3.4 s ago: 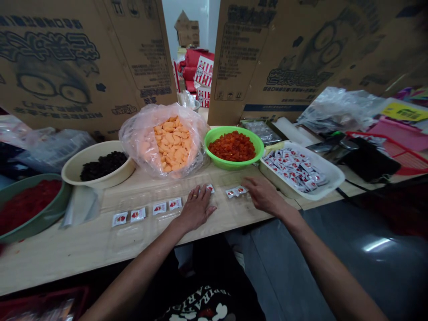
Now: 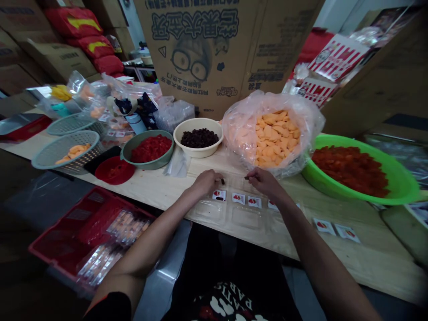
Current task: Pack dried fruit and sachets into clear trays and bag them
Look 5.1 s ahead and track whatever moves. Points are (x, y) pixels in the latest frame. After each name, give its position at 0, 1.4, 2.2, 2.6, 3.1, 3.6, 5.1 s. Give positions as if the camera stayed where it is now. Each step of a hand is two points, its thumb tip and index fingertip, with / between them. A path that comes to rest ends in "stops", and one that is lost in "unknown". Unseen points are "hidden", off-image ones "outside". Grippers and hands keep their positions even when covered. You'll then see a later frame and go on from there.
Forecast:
handful of dark raisins: (220, 181) (209, 175) (233, 176) (209, 192) (214, 195) (284, 194) (324, 200)
left hand: (216, 183)/(221, 182) (218, 179)/(220, 176) (239, 175)/(242, 173) (214, 196)/(215, 196) (218, 196)/(220, 198) (284, 193)/(282, 196) (326, 202)/(327, 204)
right hand: (251, 179)/(247, 178) (274, 187)/(266, 184) (262, 191)/(255, 187) (247, 188)/(247, 186) (280, 186)/(274, 185) (336, 208)/(324, 207) (373, 224)/(355, 214)

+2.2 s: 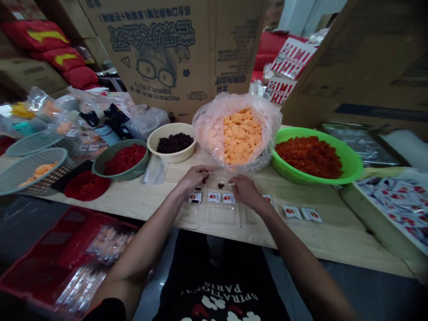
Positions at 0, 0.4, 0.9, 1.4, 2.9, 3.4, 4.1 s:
handful of dark raisins: (205, 177) (184, 195) (189, 197) (254, 187) (289, 188) (298, 194) (303, 189)
left hand: (210, 175)/(214, 172) (189, 198)/(190, 198) (193, 197)/(195, 199) (254, 186)/(253, 189) (291, 189)/(292, 190) (298, 192)/(300, 195) (305, 187)/(311, 186)
right hand: (235, 187)/(229, 184) (221, 186)/(222, 184) (249, 180)/(245, 180) (295, 194)/(286, 194) (328, 203)/(314, 197) (335, 208)/(322, 202) (325, 204)/(314, 197)

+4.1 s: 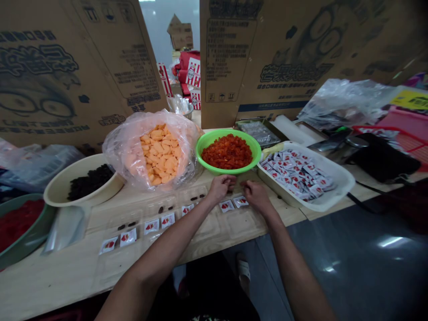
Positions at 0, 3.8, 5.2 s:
left hand: (230, 181)/(235, 178) (68, 180)/(73, 177) (2, 239)/(2, 232)
right hand: (247, 189)/(241, 186) (160, 263)/(142, 241) (161, 153)/(165, 146)

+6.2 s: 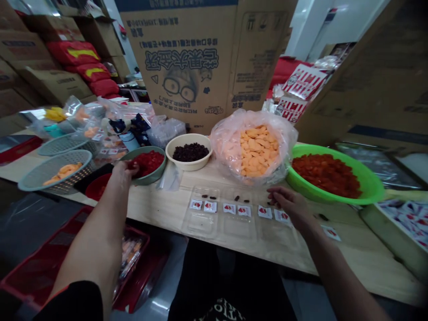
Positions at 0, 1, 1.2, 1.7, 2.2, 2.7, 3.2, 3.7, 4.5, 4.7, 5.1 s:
handful of red dried fruit: (154, 172) (183, 188) (179, 190) (185, 190) (197, 190) (195, 191) (190, 189) (184, 190) (212, 189) (214, 192) (212, 188)
right hand: (270, 192)/(266, 191) (205, 188)/(200, 184) (206, 192)/(201, 184) (198, 192)/(200, 192) (213, 181)/(208, 181) (204, 191)/(200, 190) (204, 194)/(197, 190) (202, 186)/(203, 186) (225, 188)/(221, 189) (231, 188)/(226, 189) (219, 193)/(216, 189)

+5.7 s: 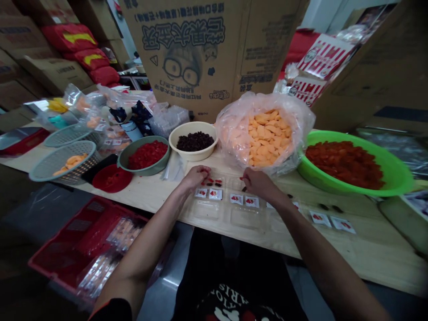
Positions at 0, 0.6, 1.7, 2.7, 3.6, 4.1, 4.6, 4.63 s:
handful of red dried fruit: (205, 179) (233, 183) hidden hidden hidden hidden hidden hidden
left hand: (210, 174)/(213, 171) (233, 179)/(235, 177) (246, 182)/(246, 182) (247, 180)/(252, 179) (270, 187)/(279, 181) (182, 141)/(184, 139) (251, 174)/(255, 174) (257, 180)/(260, 181)
right hand: (243, 179)/(241, 179) (247, 189)/(240, 186) (263, 194)/(255, 189) (287, 193)/(277, 190) (288, 196)/(277, 191) (290, 195)/(276, 190) (316, 167)/(317, 163) (315, 167)/(316, 164)

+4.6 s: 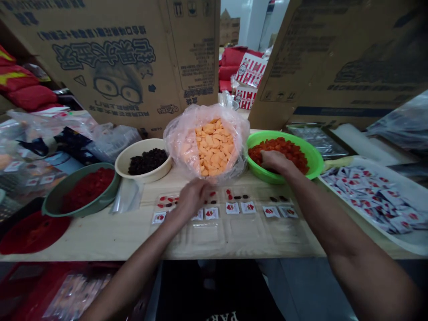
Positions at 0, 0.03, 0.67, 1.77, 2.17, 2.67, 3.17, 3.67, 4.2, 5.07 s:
handful of orange-red dried fruit: (263, 159) (263, 159) hidden (223, 194) (231, 196) (238, 195) (251, 192) (263, 189) (273, 193) (269, 196)
left hand: (203, 187)/(208, 185) (210, 191)/(215, 191) (228, 207)/(232, 201) (219, 197)/(223, 192) (233, 200)/(234, 192) (232, 195)/(237, 195) (231, 192)/(237, 187) (260, 190)/(266, 188) (267, 202)/(271, 204) (237, 194)/(237, 198)

